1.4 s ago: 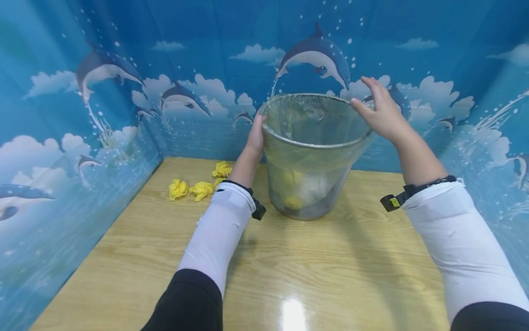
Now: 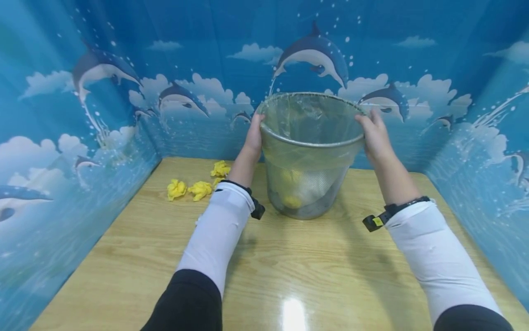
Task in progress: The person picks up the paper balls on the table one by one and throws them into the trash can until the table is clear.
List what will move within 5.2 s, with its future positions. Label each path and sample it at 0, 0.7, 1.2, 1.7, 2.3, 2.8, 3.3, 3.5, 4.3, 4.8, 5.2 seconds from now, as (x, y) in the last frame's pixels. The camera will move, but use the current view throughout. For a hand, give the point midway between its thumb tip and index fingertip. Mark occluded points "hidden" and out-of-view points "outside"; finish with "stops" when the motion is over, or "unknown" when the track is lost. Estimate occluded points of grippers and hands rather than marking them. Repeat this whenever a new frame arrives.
yellow paper ball: (217, 183) (217, 183) (217, 183) (217, 183) (217, 183) (217, 183) (217, 183) (239, 189) (237, 189) (233, 183) (229, 174)
yellow paper ball: (199, 190) (199, 190) (199, 190) (199, 190) (199, 190) (199, 190) (199, 190) (200, 189) (209, 183) stops
left hand: (259, 112) (259, 109) (250, 116) (234, 133) (231, 163) (228, 174) (232, 182) (235, 188) (232, 190) (229, 182) (224, 171)

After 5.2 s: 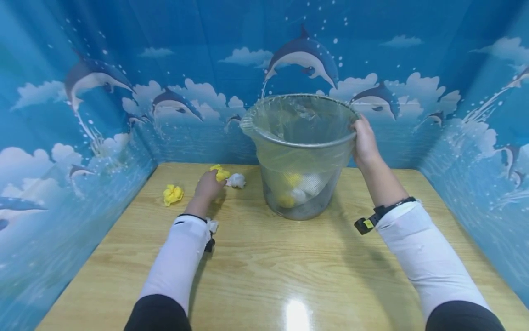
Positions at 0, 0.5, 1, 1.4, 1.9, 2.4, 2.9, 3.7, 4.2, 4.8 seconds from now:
yellow paper ball: (222, 177) (217, 149) (220, 125) (231, 109) (257, 101) (284, 104) (289, 103) (277, 186) stops
left hand: (219, 174) (216, 148) (223, 125) (234, 109) (259, 99) (286, 102) (292, 102) (273, 100) (247, 115) (225, 147)

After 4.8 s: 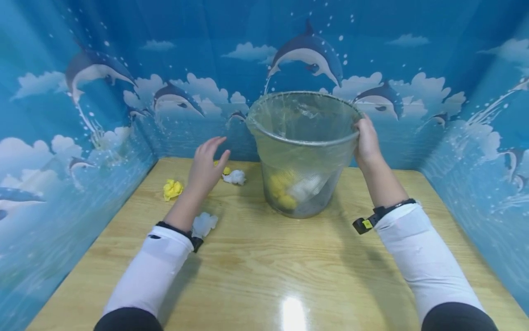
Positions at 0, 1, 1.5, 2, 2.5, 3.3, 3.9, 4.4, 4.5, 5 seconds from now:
white paper ball: (204, 224) (204, 224) (204, 224) (204, 224) (210, 227) (209, 227) (210, 226) (211, 220) (211, 217) (215, 196)
left hand: (227, 144) (218, 194) (216, 219) (213, 232) (211, 233) (209, 232) (210, 230) (215, 219) (215, 215) (216, 193)

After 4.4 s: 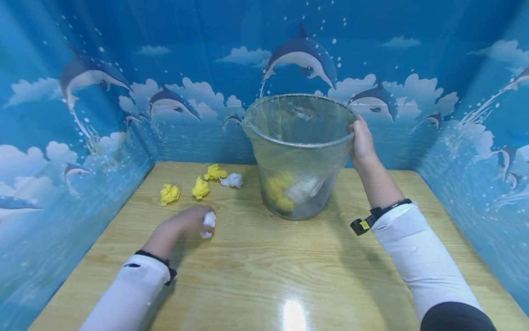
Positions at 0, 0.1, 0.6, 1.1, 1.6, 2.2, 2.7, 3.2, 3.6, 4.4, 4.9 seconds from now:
white paper ball: (208, 223) (208, 221) (211, 199) (216, 170) (220, 139) (241, 107) (264, 91) (291, 95) (297, 104) (279, 194) (279, 194)
left hand: (212, 222) (212, 218) (213, 196) (219, 168) (224, 135) (245, 103) (267, 86) (294, 91) (301, 99) unknown

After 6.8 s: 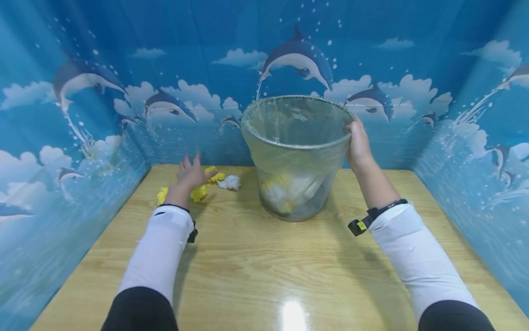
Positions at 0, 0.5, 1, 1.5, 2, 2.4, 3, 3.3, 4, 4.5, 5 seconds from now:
yellow paper ball: (198, 193) (201, 193) (204, 192) (206, 192) (207, 194) (206, 194) (205, 188) (206, 176) (213, 143) (222, 120) (240, 99)
left hand: (206, 160) (212, 177) (211, 190) (207, 194) (207, 196) (207, 197) (204, 190) (206, 177) (217, 142) (227, 116) (247, 94)

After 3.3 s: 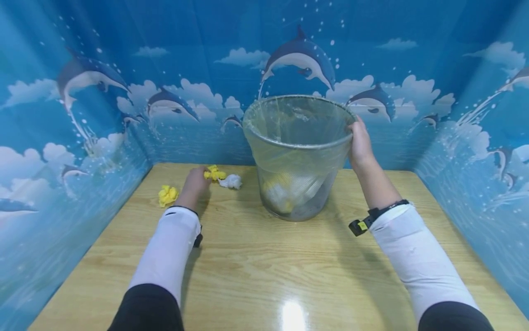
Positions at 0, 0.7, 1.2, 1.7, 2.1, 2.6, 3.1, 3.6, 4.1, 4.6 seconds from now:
yellow paper ball: (207, 175) (214, 142) (224, 119) (243, 98) (267, 97) (290, 100) (293, 101) (285, 181) stops
left hand: (208, 175) (219, 141) (229, 115) (249, 93) (275, 94) (297, 98) (302, 99) (304, 96) (291, 97) (272, 96)

